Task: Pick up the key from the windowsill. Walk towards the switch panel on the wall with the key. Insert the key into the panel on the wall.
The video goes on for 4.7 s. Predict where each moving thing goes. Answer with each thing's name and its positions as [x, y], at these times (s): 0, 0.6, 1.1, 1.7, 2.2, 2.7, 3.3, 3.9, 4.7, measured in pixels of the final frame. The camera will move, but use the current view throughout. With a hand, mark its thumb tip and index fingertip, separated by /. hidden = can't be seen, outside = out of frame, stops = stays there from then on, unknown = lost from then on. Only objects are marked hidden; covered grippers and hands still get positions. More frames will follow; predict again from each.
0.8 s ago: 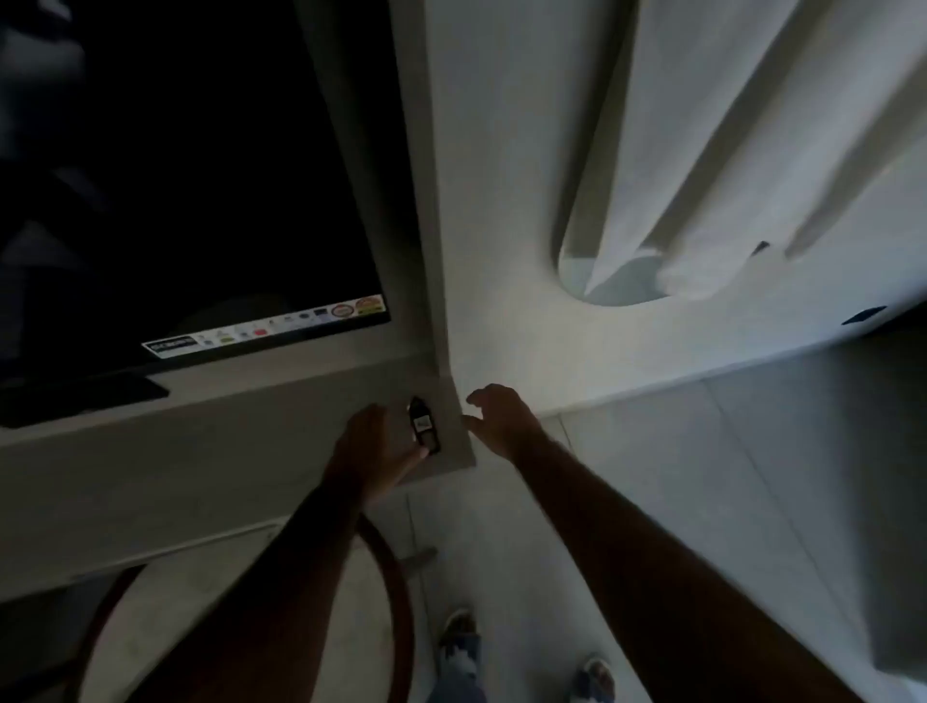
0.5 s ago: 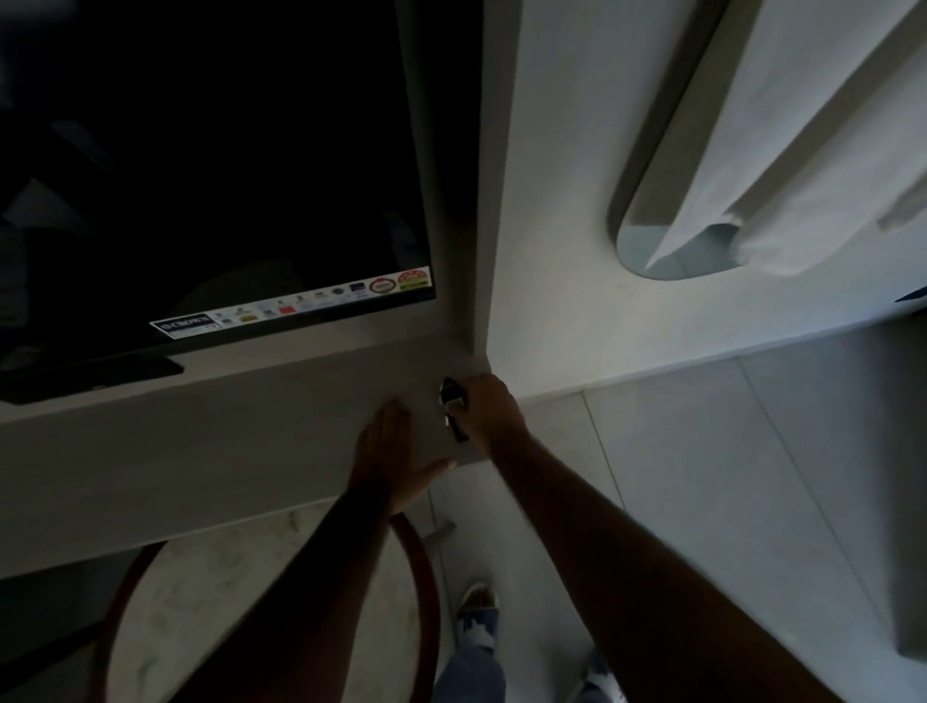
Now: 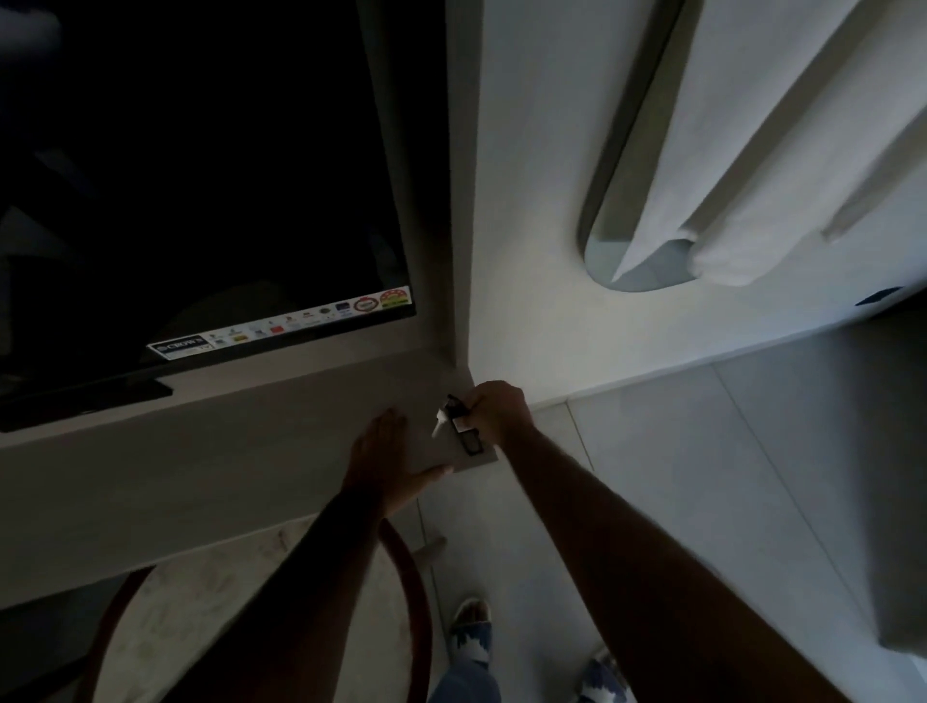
key with black tag: [462, 425] [871, 386] outside hidden hidden outside outside outside outside
left hand: [455, 464]/[400, 408] [836, 448]/[722, 324] outside unknown
right hand: [456, 428]/[462, 414] [825, 389]/[854, 374] outside unknown

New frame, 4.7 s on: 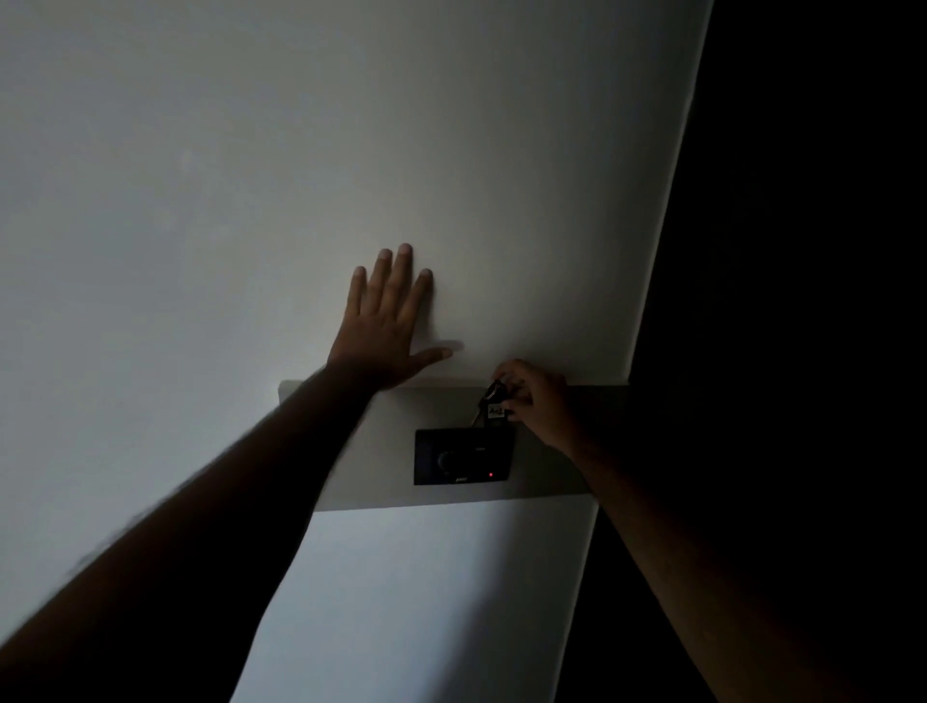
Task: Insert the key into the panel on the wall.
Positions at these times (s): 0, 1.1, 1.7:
key with black tag: [495, 410] [483, 432] [481, 440]
right hand: [512, 408]/[497, 384] [489, 432]/[485, 400] [489, 439]/[482, 413]

